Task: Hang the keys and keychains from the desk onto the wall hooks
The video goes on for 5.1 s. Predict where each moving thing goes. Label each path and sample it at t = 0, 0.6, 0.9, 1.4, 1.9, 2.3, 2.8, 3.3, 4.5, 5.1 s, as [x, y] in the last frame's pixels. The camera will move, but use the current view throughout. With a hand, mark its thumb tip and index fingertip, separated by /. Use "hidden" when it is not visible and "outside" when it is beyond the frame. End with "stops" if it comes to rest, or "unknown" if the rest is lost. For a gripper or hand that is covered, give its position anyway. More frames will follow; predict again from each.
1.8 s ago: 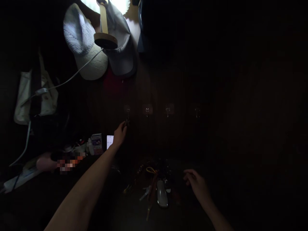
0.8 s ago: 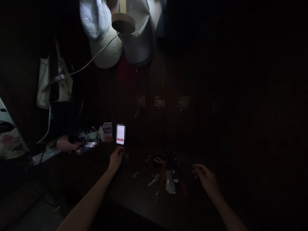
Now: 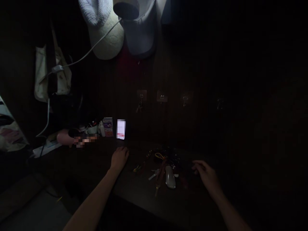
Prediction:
small bunch of silver keys: [125, 149] [124, 148] [130, 148] [139, 148] [139, 147] [137, 143] [138, 112] [140, 104] [139, 107] [139, 107]
left hand: [128, 151]/[128, 152] [122, 145]/[125, 146] [128, 143]/[129, 141] [138, 149]/[136, 140] [140, 148]/[137, 139] [137, 139]/[136, 135] [135, 117]/[136, 114] [140, 103]/[140, 100] [142, 126]/[139, 119] [141, 148]/[141, 144]

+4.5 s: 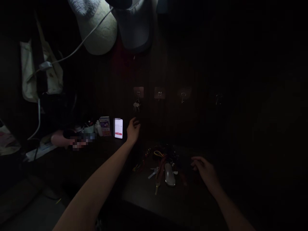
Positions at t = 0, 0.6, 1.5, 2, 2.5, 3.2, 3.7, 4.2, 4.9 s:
braided cord keychain: [143, 158] [143, 158] [143, 158] [143, 158] [146, 155] [138, 153] [127, 151] [128, 152] [126, 154]
key with blue head: hidden hidden hidden hidden hidden [183, 160] [193, 163] [203, 160] [206, 163]
left hand: [140, 125]/[137, 118] [139, 147]/[139, 142] [131, 148]/[132, 146] [137, 151]/[138, 147] [146, 160]/[148, 152] [136, 152]/[137, 147] [123, 150]/[125, 145] [126, 147]/[125, 143] [146, 156]/[149, 153]
right hand: [194, 160]/[192, 159] [194, 160]/[192, 159] [195, 162]/[192, 160] [183, 168]/[178, 161] [174, 172]/[170, 164] [187, 165]/[183, 165] [198, 162]/[195, 165] [211, 162]/[206, 163] [213, 170]/[203, 158]

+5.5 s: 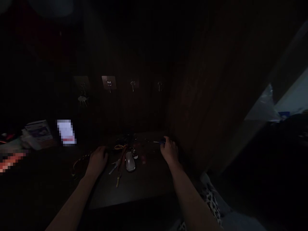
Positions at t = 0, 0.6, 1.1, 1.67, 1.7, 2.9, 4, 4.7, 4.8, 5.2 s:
keychain with red tag: [147, 146] [147, 146] [148, 145] [149, 143] [149, 143] [162, 113] [159, 109] stops
right hand: [164, 144]/[163, 137] [150, 145]/[147, 137] [155, 145]/[154, 144] [156, 140]/[155, 140] [156, 140]/[155, 139] [162, 100]/[164, 99] [159, 97]/[160, 97] [163, 111]/[158, 111] [163, 113]/[159, 114] [163, 122]/[158, 122]

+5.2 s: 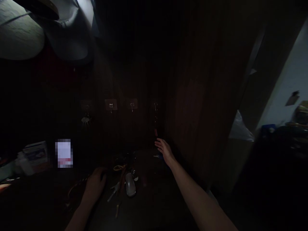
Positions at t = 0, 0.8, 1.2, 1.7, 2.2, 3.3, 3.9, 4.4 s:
black key fob: [127, 158] [127, 158] [127, 159] [128, 160] [129, 161] [127, 157] [129, 157] [133, 154]
brown leather strap keychain: [121, 187] [121, 187] [121, 187] [119, 191] [118, 194] [117, 191] stops
left hand: [104, 174]/[108, 170] [104, 174]/[108, 169] [124, 156]/[128, 154] [132, 155]/[134, 155] [118, 167]/[124, 152] [101, 163]/[105, 162] stops
right hand: [161, 139]/[157, 139] [149, 155]/[147, 156] [147, 158]/[144, 161] [147, 158]/[145, 162] [147, 159]/[145, 163] [129, 153]/[128, 156] [131, 155]/[130, 158] [132, 147]/[134, 147]

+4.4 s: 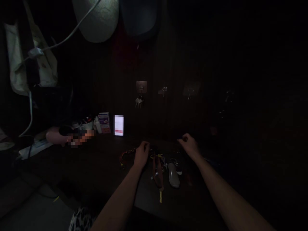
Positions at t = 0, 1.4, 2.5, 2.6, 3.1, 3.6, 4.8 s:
black key fob: [179, 147] [209, 159] [229, 110] [228, 110] [226, 113] stops
right hand: [179, 139]/[181, 140] [210, 154]/[205, 150] [234, 102]/[234, 99] [232, 102]/[231, 100] [228, 106]/[228, 103] [222, 124]/[221, 120] [183, 156]/[177, 148]

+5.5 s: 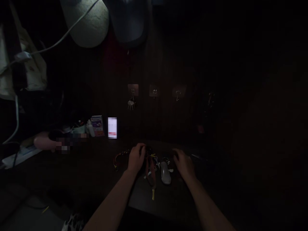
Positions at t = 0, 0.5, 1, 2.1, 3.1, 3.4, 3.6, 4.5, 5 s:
keyring with blue tag: [169, 158] [162, 154] [160, 153] [185, 146] [214, 114] [211, 112] [209, 112] [206, 117] [206, 117]
left hand: [144, 148]/[146, 147] [158, 156]/[160, 152] [157, 156]/[158, 154] [141, 144]/[144, 145] stops
right hand: [175, 155]/[171, 150] [163, 154]/[164, 147] [160, 155]/[162, 147] [185, 144]/[182, 141] [215, 109]/[215, 110] [212, 106]/[212, 108] [209, 106]/[209, 108] [212, 121]/[206, 122] [211, 132]/[202, 130]

